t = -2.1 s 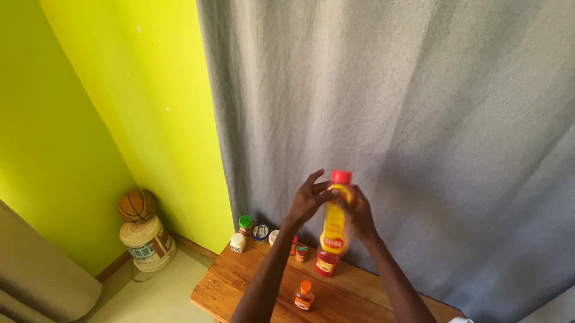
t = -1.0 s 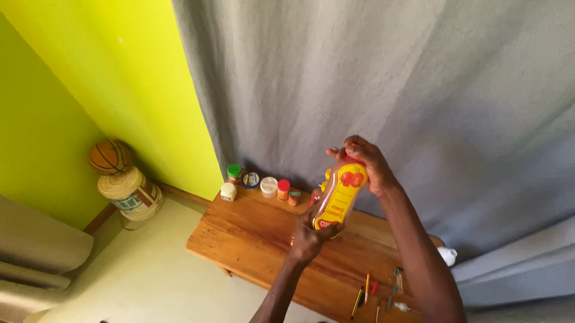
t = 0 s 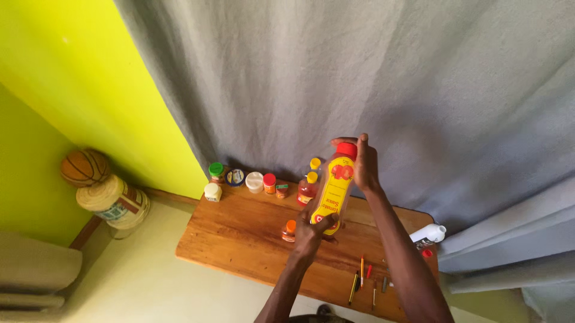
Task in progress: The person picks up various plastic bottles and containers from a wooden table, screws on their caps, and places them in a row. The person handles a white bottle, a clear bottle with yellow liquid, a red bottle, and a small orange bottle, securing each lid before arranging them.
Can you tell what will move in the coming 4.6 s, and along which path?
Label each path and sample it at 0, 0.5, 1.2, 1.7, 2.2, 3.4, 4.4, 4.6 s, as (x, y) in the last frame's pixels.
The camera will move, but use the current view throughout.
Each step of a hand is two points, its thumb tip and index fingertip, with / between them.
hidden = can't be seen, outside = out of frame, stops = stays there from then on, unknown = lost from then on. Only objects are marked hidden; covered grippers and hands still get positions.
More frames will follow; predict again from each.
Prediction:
tomato sauce bottle with yellow label and red cap: (334, 189) (346, 198) (341, 236) (337, 228) (337, 201) (342, 189) stops
small bottle with orange cap: (289, 231) (289, 231) (289, 231) (289, 231) (289, 231) (289, 237) (338, 206) (339, 204)
left hand: (335, 214)/(331, 198) (342, 219)/(338, 207) (334, 248)/(332, 239) (332, 233)/(327, 219) (334, 208)/(328, 201) (286, 249)/(277, 234) (332, 212)/(328, 202) (334, 210)/(331, 200)
right hand: (364, 135)/(337, 142) (349, 201)/(350, 183) (345, 238)/(348, 226) (338, 235)/(344, 221) (338, 209)/(343, 197) (292, 248)/(297, 234) (339, 214)/(343, 204) (339, 211)/(344, 200)

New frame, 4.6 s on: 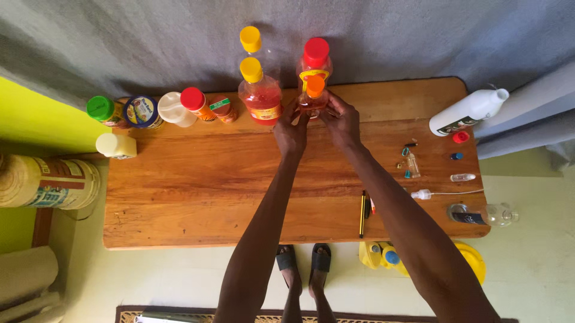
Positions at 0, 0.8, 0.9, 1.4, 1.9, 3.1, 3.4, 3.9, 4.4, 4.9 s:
white bottle with dark green label: (467, 112) (467, 112) (467, 112) (467, 112) (467, 112) (467, 112) (467, 112) (467, 112) (476, 109) (407, 140)
small red screw cap: (460, 137) (460, 137) (460, 137) (460, 137) (460, 137) (464, 126) (488, 135) (458, 199) (390, 231) (323, 234)
left hand: (308, 110)/(298, 95) (307, 205)/(304, 189) (298, 217)/(289, 196) (364, 287)/(359, 248) (347, 266)/(344, 214) (389, 249)/(380, 237) (392, 238)/(385, 226) (449, 201)/(451, 186) (384, 232)/(389, 226) (320, 238)/(321, 223)
right hand: (316, 109)/(320, 88) (300, 191)/(298, 187) (302, 202)/(298, 187) (370, 241)/(337, 224) (348, 234)/(332, 219) (453, 135)/(461, 120) (474, 142)/(484, 132) (460, 216)/(467, 189) (466, 126)/(471, 103) (393, 155)/(398, 126)

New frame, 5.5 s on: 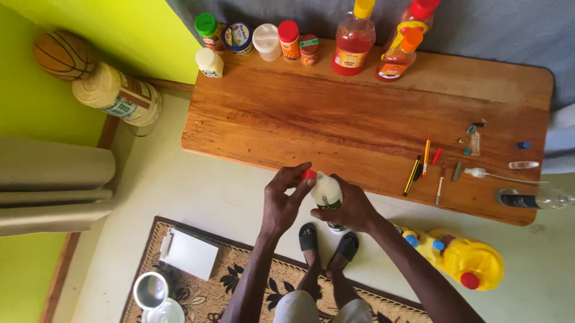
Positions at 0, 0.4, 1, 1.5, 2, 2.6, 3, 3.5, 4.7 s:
white bottle with dark green label: (329, 199) (325, 198) (347, 184) (350, 179) (364, 225) (353, 223) (348, 228) (324, 248) (312, 276)
small red screw cap: (309, 175) (304, 182) (332, 150) (342, 127) (352, 161) (339, 121) (326, 139) (302, 204) (308, 200)
left hand: (313, 182)/(308, 164) (310, 189)/(304, 173) (331, 156)/(338, 139) (338, 120)/(352, 105) (339, 150)/(373, 129) (331, 110)/(331, 78) (341, 135)/(350, 129) (277, 177)/(333, 160) (306, 174)/(330, 176)
right hand: (313, 216)/(320, 190) (316, 217)/(327, 189) (327, 191)/(339, 170) (331, 187)/(337, 170) (326, 242)/(342, 207) (306, 235)/(329, 200) (305, 239)/(326, 204) (292, 254)/(306, 221) (284, 264)/(296, 237)

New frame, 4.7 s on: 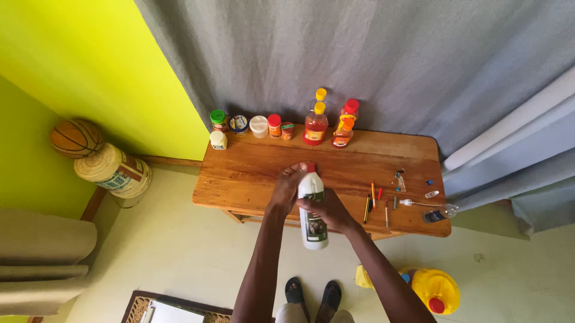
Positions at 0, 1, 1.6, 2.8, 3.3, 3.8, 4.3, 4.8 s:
white bottle with dark green label: (313, 210) (353, 203) (370, 158) (372, 123) (372, 124) (375, 120) stops
small red screw cap: (310, 167) (369, 177) (380, 146) (380, 112) stops
left hand: (306, 163)/(316, 167) (338, 207)/(340, 190) (366, 180)/(356, 161) (350, 205)/(337, 182) (350, 207)/(337, 182) (349, 208)/(336, 183) (342, 216)/(339, 197) (368, 228)/(361, 228)
right hand: (299, 205)/(301, 202) (344, 199)/(343, 202) (359, 172)/(365, 158) (365, 135)/(369, 124) (364, 136)/(367, 127) (359, 190)/(364, 184) (387, 250)/(385, 249) (428, 242)/(431, 239)

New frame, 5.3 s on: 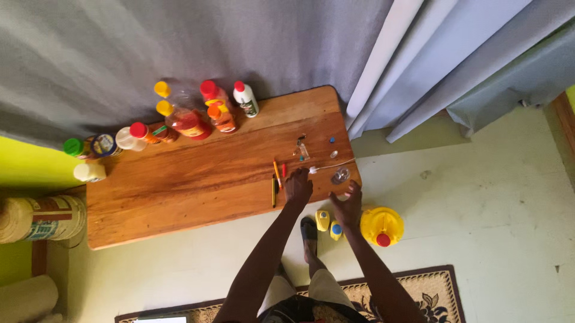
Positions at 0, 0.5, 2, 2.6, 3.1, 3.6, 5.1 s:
clear spray bottle with black label: (341, 176) (349, 177) (219, 121) (210, 127) (193, 136) (185, 133) (198, 153)
white spray pump with dip tube: (314, 170) (315, 174) (55, 139) (53, 134) (133, 119) (141, 106) (158, 114)
left hand: (311, 182)/(307, 172) (315, 180)/(312, 171) (52, 131)/(71, 139) (48, 126)/(63, 152) (146, 120)/(139, 130) (139, 127)/(131, 111) (152, 126)/(169, 122)
right hand: (331, 193)/(351, 181) (336, 185)/(348, 174) (214, 144)/(209, 119) (209, 149)/(207, 121) (195, 156)/(188, 120) (189, 160)/(181, 130) (199, 170)/(198, 162)

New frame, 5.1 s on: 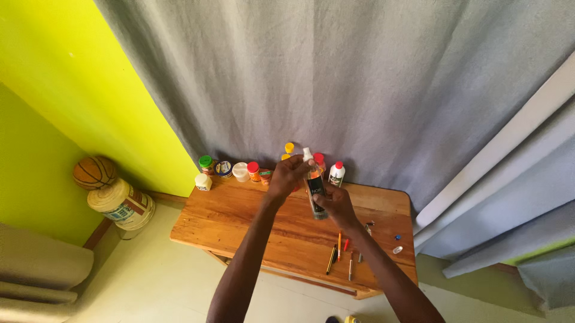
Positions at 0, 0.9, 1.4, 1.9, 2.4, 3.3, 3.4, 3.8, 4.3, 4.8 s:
clear spray bottle with black label: (315, 188) (328, 251) (337, 230) (344, 191) stops
white spray pump with dip tube: (307, 155) (328, 229) (340, 218) (347, 184) (346, 182) stops
small clear plastic cap: (397, 249) (397, 249) (397, 249) (397, 249) (397, 249) (397, 249) (397, 249) (397, 249) (397, 249) (412, 252)
left hand: (309, 159)/(315, 162) (324, 243)/(327, 238) (320, 261)/(316, 251) (310, 278)/(307, 274) (306, 285)/(303, 282) (378, 261)/(374, 237) (369, 258)/(370, 236) (385, 273)/(374, 243) (334, 287)/(333, 279) (361, 289)/(361, 284)
right hand: (316, 198)/(312, 194) (322, 266)/(324, 257) (330, 242)/(333, 231) (338, 200)/(342, 192) (340, 200)/(345, 193) (369, 262)/(353, 243) (381, 260)/(362, 239) (373, 260)/(374, 250) (397, 260)/(411, 260) (405, 254)/(405, 255)

